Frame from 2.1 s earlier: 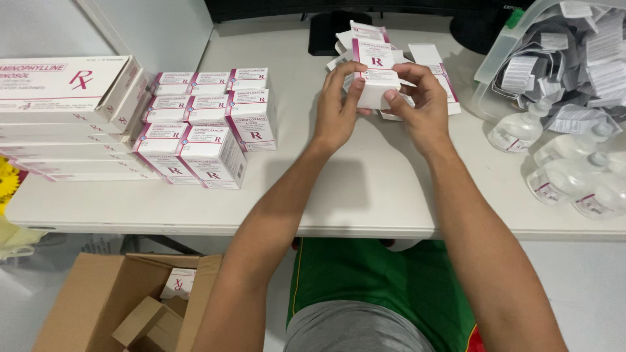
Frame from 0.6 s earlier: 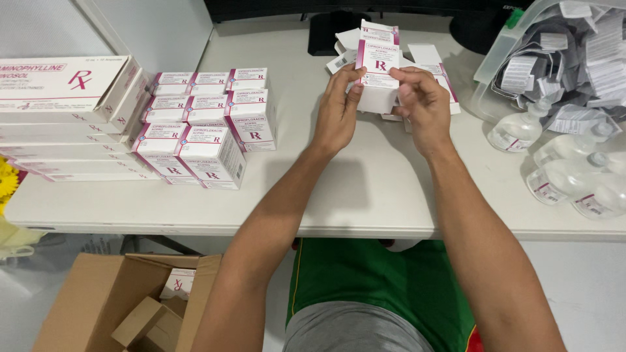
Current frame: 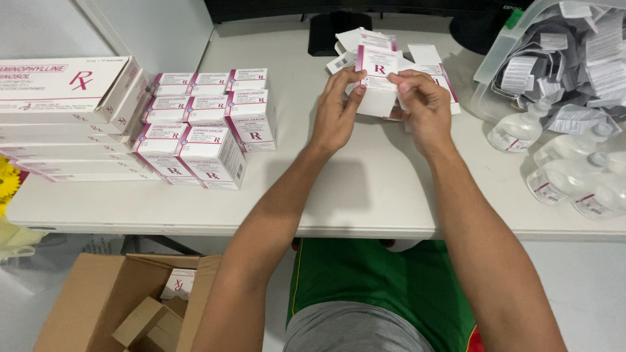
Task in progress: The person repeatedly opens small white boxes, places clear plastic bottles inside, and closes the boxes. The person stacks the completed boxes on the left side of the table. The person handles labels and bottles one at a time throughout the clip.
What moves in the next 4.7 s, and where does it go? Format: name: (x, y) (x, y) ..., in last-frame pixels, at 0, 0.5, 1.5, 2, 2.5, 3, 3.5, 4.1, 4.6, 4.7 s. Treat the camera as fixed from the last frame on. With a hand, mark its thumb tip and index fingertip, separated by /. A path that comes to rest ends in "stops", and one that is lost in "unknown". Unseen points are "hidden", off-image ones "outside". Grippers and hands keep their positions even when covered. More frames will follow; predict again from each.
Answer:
white and pink Rx medicine box: (378, 78) (377, 77) (376, 110) (384, 109) (372, 115) (373, 120) (384, 124) (386, 117) stops
clear plastic bottle: (516, 132) (516, 132) (516, 132) (516, 132) (516, 132) (516, 132) (516, 132) (516, 132) (504, 133) (500, 135)
left hand: (361, 84)/(365, 76) (355, 79)/(359, 78) (373, 139)/(364, 88) (363, 104)/(366, 68) (346, 99)/(357, 87) (348, 88)/(362, 81) (364, 103)/(374, 96) (361, 88)/(359, 65) (429, 162)/(437, 140) (440, 183)/(464, 164)
right hand: (400, 84)/(390, 82) (399, 85)/(393, 86) (415, 80)/(409, 76) (389, 98)/(403, 73) (400, 100)/(389, 88) (399, 94)/(382, 88) (407, 92)/(392, 95) (461, 70)/(445, 68) (524, 122)/(545, 82) (528, 121)/(542, 82)

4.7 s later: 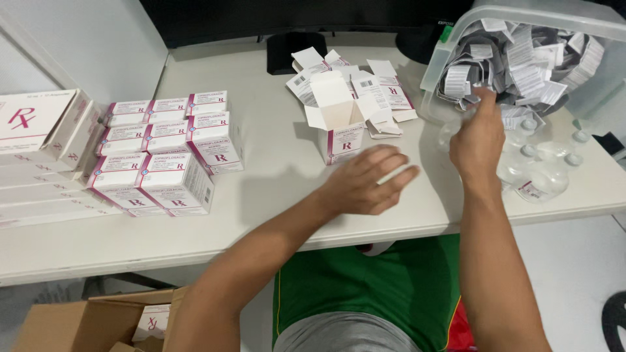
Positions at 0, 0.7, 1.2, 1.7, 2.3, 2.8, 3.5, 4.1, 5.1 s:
clear plastic bottle: (448, 139) (392, 169) (395, 168) (397, 167) (399, 166) (401, 169) (397, 168) (400, 165) (398, 171)
folded paper leaflet: hidden (464, 80) (455, 106) (423, 169) (418, 171) (380, 179) (377, 173) (381, 170) (374, 166)
left hand: (400, 188)/(417, 169) (405, 196)/(406, 147) (405, 205)/(401, 144) (406, 191)/(395, 134) (400, 194)/(389, 142) (398, 203)/(394, 151) (397, 194)/(391, 139) (394, 188)/(389, 148) (382, 179)/(388, 154)
right hand: (470, 124)/(476, 89) (456, 93)/(461, 79) (460, 122)/(468, 105) (426, 162)/(412, 153) (419, 186)/(413, 151) (398, 188)/(410, 156) (414, 184)/(422, 152) (408, 191)/(418, 153) (406, 189)/(413, 159)

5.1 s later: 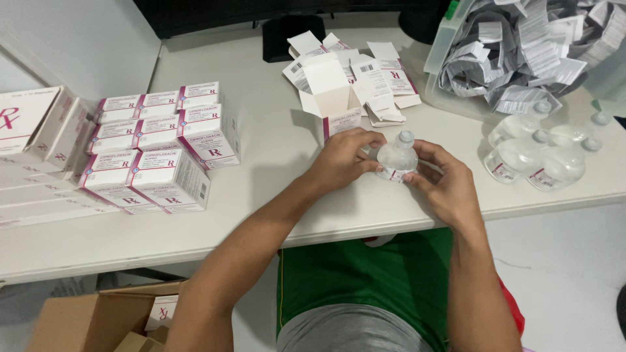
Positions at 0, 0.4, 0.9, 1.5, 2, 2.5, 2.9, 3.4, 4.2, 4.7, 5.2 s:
white and pink Rx medicine box: (337, 113) (337, 113) (337, 113) (337, 113) (337, 113) (337, 113) (330, 140) (332, 140) stops
clear plastic bottle: (397, 158) (389, 110) (333, 82) (330, 87) (329, 89) (333, 94) (333, 98) (335, 101) (334, 105) (335, 114) (339, 118)
folded paper leaflet: (372, 154) (374, 139) hidden hidden hidden hidden hidden hidden hidden hidden hidden
left hand: (381, 168)/(386, 141) (366, 126)/(369, 88) (322, 103)/(312, 73) (318, 108)/(313, 81) (318, 110)/(313, 82) (321, 115)/(319, 85) (322, 122)/(321, 87) (322, 125)/(320, 96) (324, 130)/(324, 96) (328, 129)/(325, 104) (336, 129)/(322, 121)
right hand: (406, 177)/(413, 145) (396, 137)/(407, 98) (345, 104)/(342, 65) (343, 106)/(347, 71) (337, 111)/(344, 74) (338, 118)/(342, 79) (340, 123)/(344, 85) (346, 127)/(346, 92) (345, 106)/(349, 89) (344, 112)/(344, 100) (357, 102)/(357, 112)

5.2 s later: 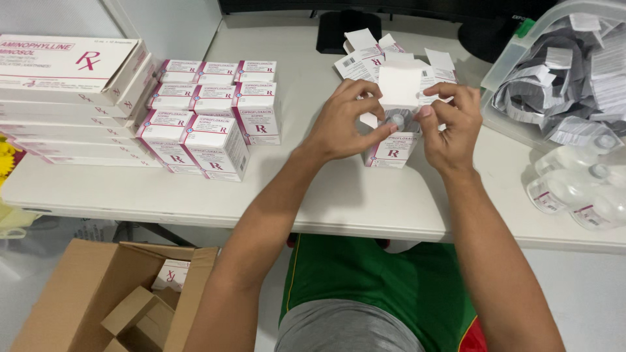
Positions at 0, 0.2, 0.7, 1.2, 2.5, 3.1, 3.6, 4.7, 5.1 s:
left hand: (394, 131)/(379, 121) (396, 137)/(376, 133) (396, 131)/(376, 129) (392, 122)/(380, 114) (385, 114)/(395, 94) (377, 112)/(394, 108) (390, 123)/(398, 108) (394, 124)/(404, 110) (382, 136)/(383, 121)
right hand: (420, 109)/(416, 119) (408, 113)/(412, 124) (421, 114)/(416, 114) (426, 113)/(416, 108) (429, 104)/(413, 100) (407, 114)/(402, 106) (414, 113)/(405, 105) (408, 125)/(410, 96) (384, 146)/(395, 122)

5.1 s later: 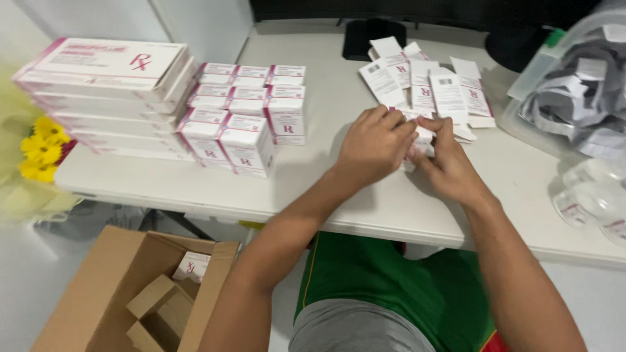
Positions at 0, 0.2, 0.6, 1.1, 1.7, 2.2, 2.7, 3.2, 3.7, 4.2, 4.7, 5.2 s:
white and pink Rx medicine box: (416, 143) (371, 146) (300, 147) (283, 142) (293, 141) stops
white and pink Rx medicine box: (437, 94) (437, 94) (437, 94) (437, 94) (437, 94) (438, 93) (379, 79) (404, 97) (421, 107) (445, 112) (445, 117) (432, 133)
left hand: (413, 139)/(414, 125) (364, 159)/(369, 135) (270, 173)/(251, 123) (282, 170)/(251, 126) (432, 152)/(451, 125) (411, 83)/(412, 90) (361, 64)/(400, 58) (400, 84)/(425, 85) (429, 101)/(421, 88) (428, 103)/(427, 85) (437, 116)/(424, 77) (438, 113)/(432, 107)
right hand: (414, 150)/(425, 127) (368, 169)/(381, 140) (303, 167)/(307, 132) (293, 162)/(291, 124) (451, 151)/(458, 121) (440, 112)/(441, 111) (386, 145)/(401, 145) (412, 119)/(440, 85) (428, 119)/(446, 91) (472, 108)/(474, 85) (492, 100)/(472, 80) (470, 100)/(467, 92)

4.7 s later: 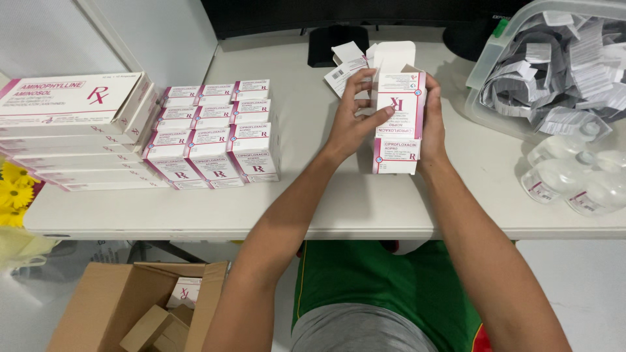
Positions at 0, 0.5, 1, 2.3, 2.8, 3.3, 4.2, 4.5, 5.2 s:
white and pink Rx medicine box: (399, 112) (389, 129) (391, 136) (380, 133) (377, 135) (378, 132) (381, 132) (383, 134) (378, 110)
left hand: (389, 113)/(372, 76) (389, 110)/(384, 105) (396, 118)/(377, 86) (369, 92)/(370, 90) (368, 94)/(371, 89) (360, 90)/(380, 93) (362, 89)/(377, 96) (378, 102)/(384, 99) (329, 85)/(356, 99)
right hand: (436, 92)/(417, 75) (416, 94)/(413, 87) (418, 98)/(405, 94) (391, 113)/(395, 86) (382, 119)/(393, 84) (381, 113)/(396, 80) (387, 113)/(396, 93) (389, 110)/(394, 98) (358, 139)/(373, 96)

